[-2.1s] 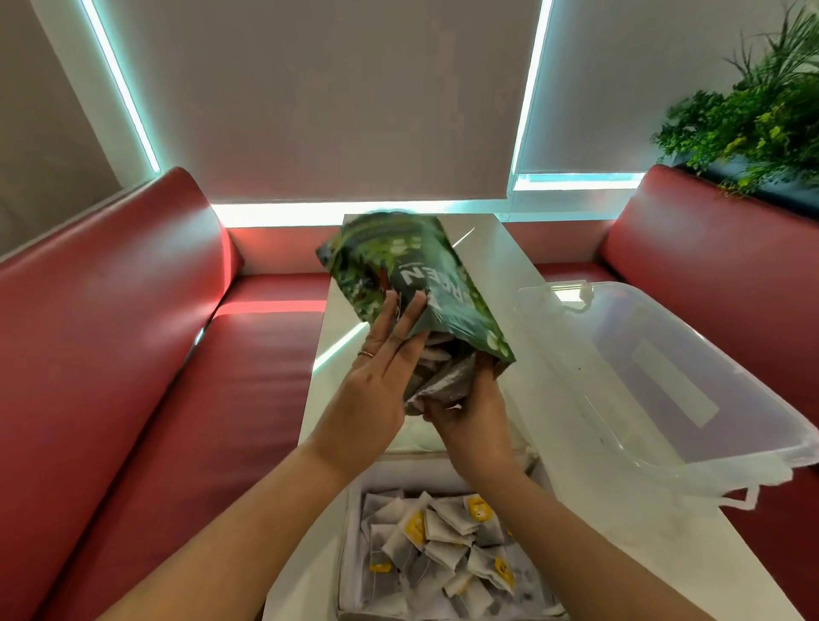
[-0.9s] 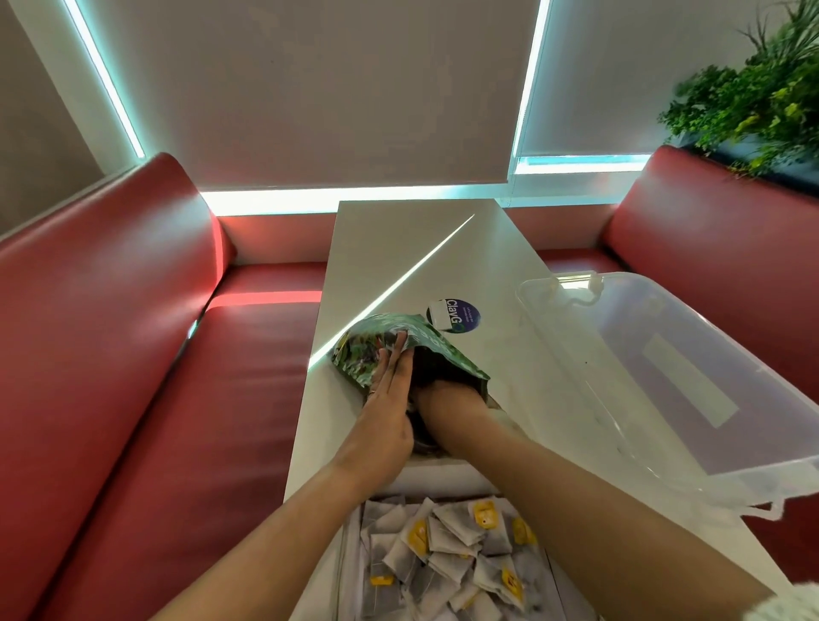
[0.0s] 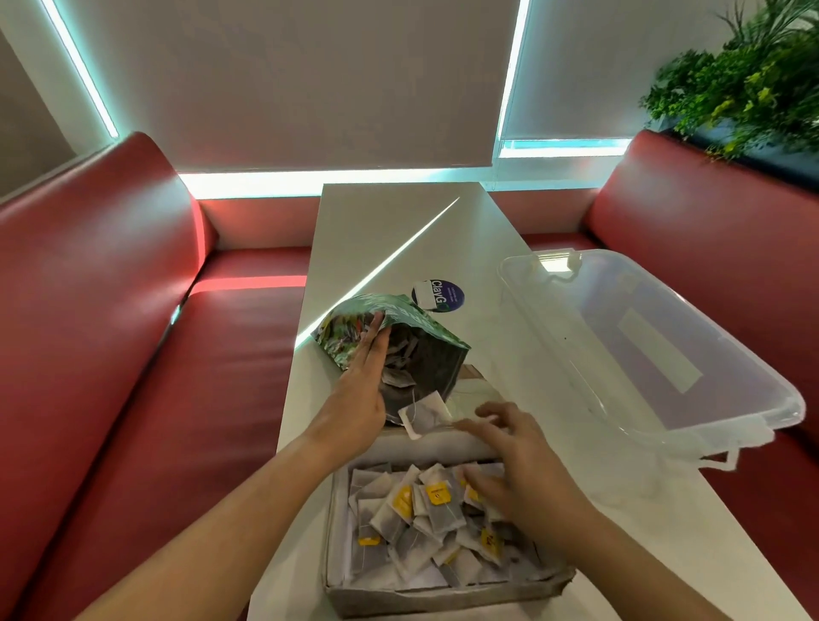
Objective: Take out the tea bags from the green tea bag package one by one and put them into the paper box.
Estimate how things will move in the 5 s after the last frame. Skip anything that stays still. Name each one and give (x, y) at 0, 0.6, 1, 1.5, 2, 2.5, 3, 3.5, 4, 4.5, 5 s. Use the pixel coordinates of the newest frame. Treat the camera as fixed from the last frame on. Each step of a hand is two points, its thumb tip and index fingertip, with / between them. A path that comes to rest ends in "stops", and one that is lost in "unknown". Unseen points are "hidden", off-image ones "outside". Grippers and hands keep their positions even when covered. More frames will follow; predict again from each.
green tea pouch: (397, 346) (393, 347) (406, 352) (403, 254) (399, 304) (387, 333) (387, 332) (378, 347) (380, 347) (385, 332) (391, 332)
white tea bag: (425, 414) (463, 485) (469, 528) (469, 528) (469, 528) (469, 528) (469, 528) (469, 528) hidden hidden hidden
small bunch of tea bags: hidden hidden hidden hidden hidden hidden (410, 384) (457, 510) (435, 552) stops
left hand: (375, 387)/(387, 314) (375, 384)/(383, 313) (380, 388)/(394, 319) (390, 325)/(425, 279) (370, 362)/(400, 296) (383, 380)/(384, 311) (377, 378)/(375, 310) (370, 382)/(364, 310) (367, 381)/(369, 310) (374, 381)/(378, 304) (375, 378)/(373, 303)
right hand: (462, 465)/(452, 417) (455, 494)/(434, 438) (425, 405)/(436, 350) (417, 356)/(458, 302) (412, 375)/(439, 320) (438, 408)/(431, 361) (427, 398)/(421, 380) (467, 512)/(455, 485) (444, 432)/(436, 404) (413, 405)/(402, 379) (435, 398)/(424, 385)

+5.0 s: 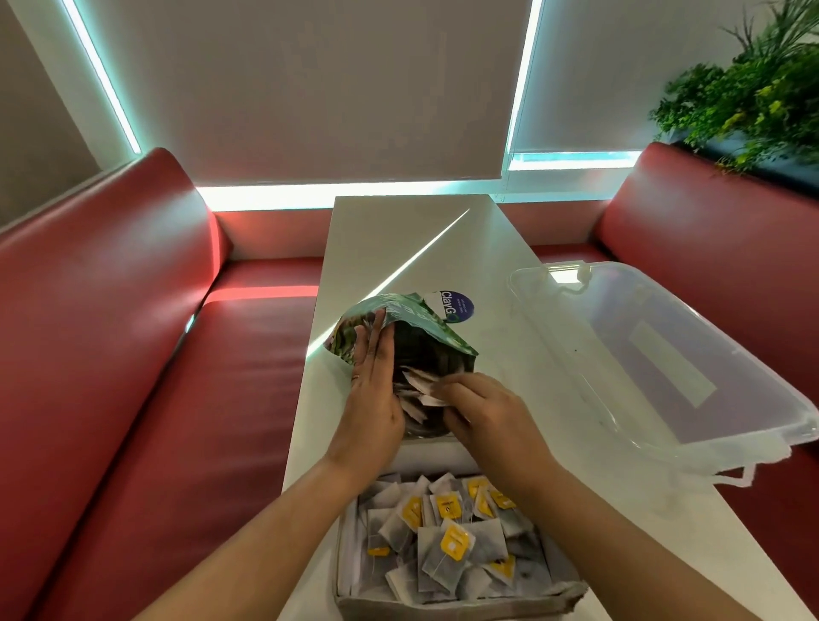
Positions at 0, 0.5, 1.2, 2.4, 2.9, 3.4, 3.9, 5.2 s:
green tea pouch: (403, 343) (390, 356) (397, 350) (414, 327) (413, 308) (402, 321) (394, 322) (421, 288)
small bunch of tea bags: (425, 385) (467, 518) stops
left hand: (387, 388)/(386, 315) (373, 386)/(372, 315) (388, 394)/(389, 320) (399, 376)/(415, 306) (391, 364)/(410, 292) (400, 373)/(400, 299) (397, 380)/(406, 300) (404, 370)/(427, 298)
right hand: (446, 408)/(435, 396) (492, 538)/(478, 520) (404, 419)/(396, 385) (425, 414)/(451, 349) (426, 398)/(452, 335) (431, 410)/(421, 361) (433, 409)/(425, 394) (444, 400)/(466, 339)

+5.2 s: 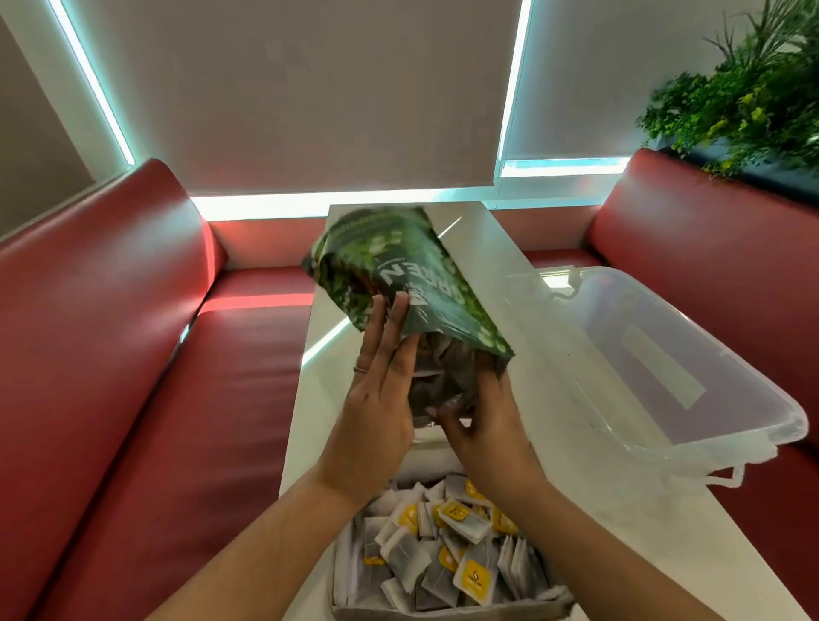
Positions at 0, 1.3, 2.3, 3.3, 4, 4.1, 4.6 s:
green tea pouch: (412, 294) (415, 337) (388, 346) (396, 237) (391, 311) (394, 310) (388, 323)
tea bag with yellow tag: hidden hidden hidden (449, 340) (430, 389) (429, 386) (443, 453)
left hand: (396, 375)/(417, 304) (407, 402)/(417, 325) (361, 389)/(363, 319) (401, 339)/(427, 278) (381, 377)/(393, 295) (382, 378)/(391, 295) (364, 372)/(358, 298)
right hand: (436, 404)/(457, 344) (415, 424)/(411, 388) (415, 490)/(397, 447) (456, 375)/(467, 330) (425, 396)/(430, 372) (429, 397)/(431, 379) (440, 477)/(446, 449)

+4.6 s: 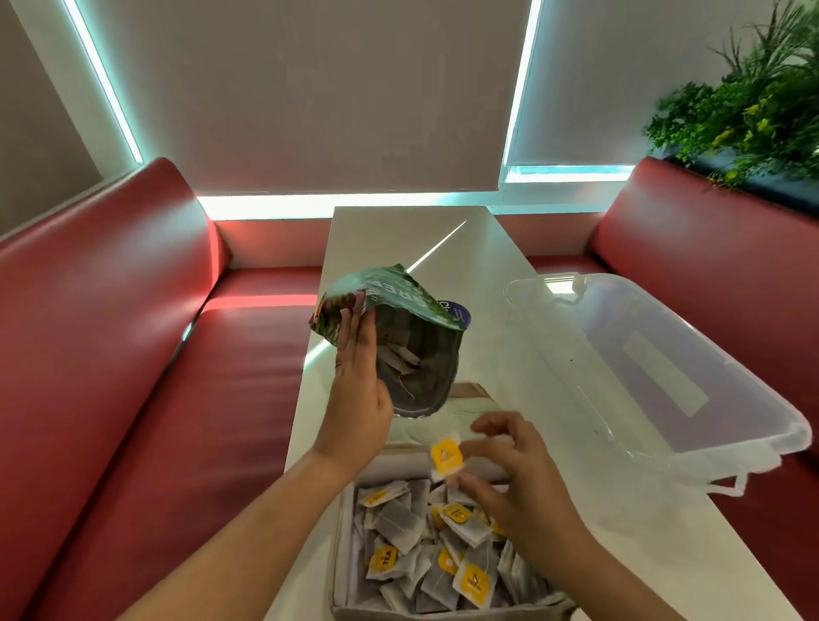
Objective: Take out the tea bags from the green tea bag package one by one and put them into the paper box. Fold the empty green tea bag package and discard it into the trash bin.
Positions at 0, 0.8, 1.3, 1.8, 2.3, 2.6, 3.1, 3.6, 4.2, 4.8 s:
green tea pouch: (394, 327) (413, 329) (406, 332) (409, 319) (405, 304) (402, 284) (422, 268) (424, 292) (406, 328) (399, 332)
tea bag with yellow tag: (447, 457) (478, 495) stops
white tea bag: hidden (411, 376) (409, 516) stops
left hand: (370, 375)/(365, 301) (388, 384)/(383, 314) (383, 383)/(387, 308) (378, 371)/(397, 301) (371, 374)/(390, 299) (373, 350)/(379, 266) (381, 345)/(391, 253) (388, 350)/(389, 272) (348, 351)/(366, 265) (310, 230)/(316, 161)
right hand: (444, 482)/(450, 454) (427, 394)/(413, 375) (455, 445)/(452, 396) (428, 400)/(434, 362) (424, 389)/(440, 338) (416, 367)/(440, 306) (406, 333)/(401, 298) (422, 365)/(403, 336) (482, 413)/(488, 348) (488, 338)/(487, 346)

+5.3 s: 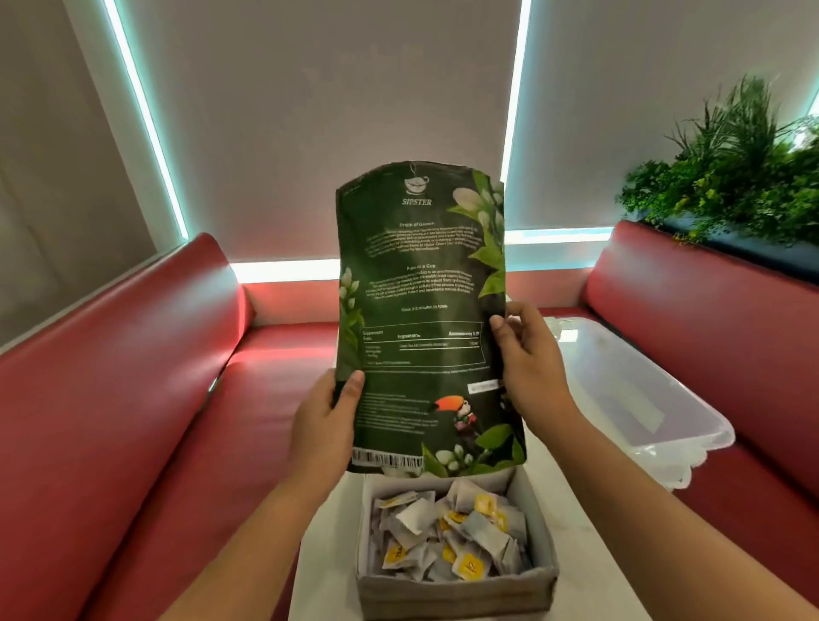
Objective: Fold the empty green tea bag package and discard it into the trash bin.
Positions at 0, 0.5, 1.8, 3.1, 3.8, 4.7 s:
green tea pouch: (427, 323) (429, 349) (538, 461) (548, 440) (229, 609) outside
left hand: (362, 369)/(372, 378) (331, 405)/(336, 429) (409, 393)/(443, 398) (493, 491)/(487, 491) outside outside
right hand: (496, 316)/(487, 315) (532, 392)/(531, 412) (630, 400)/(629, 401) (624, 438)/(612, 414) outside outside

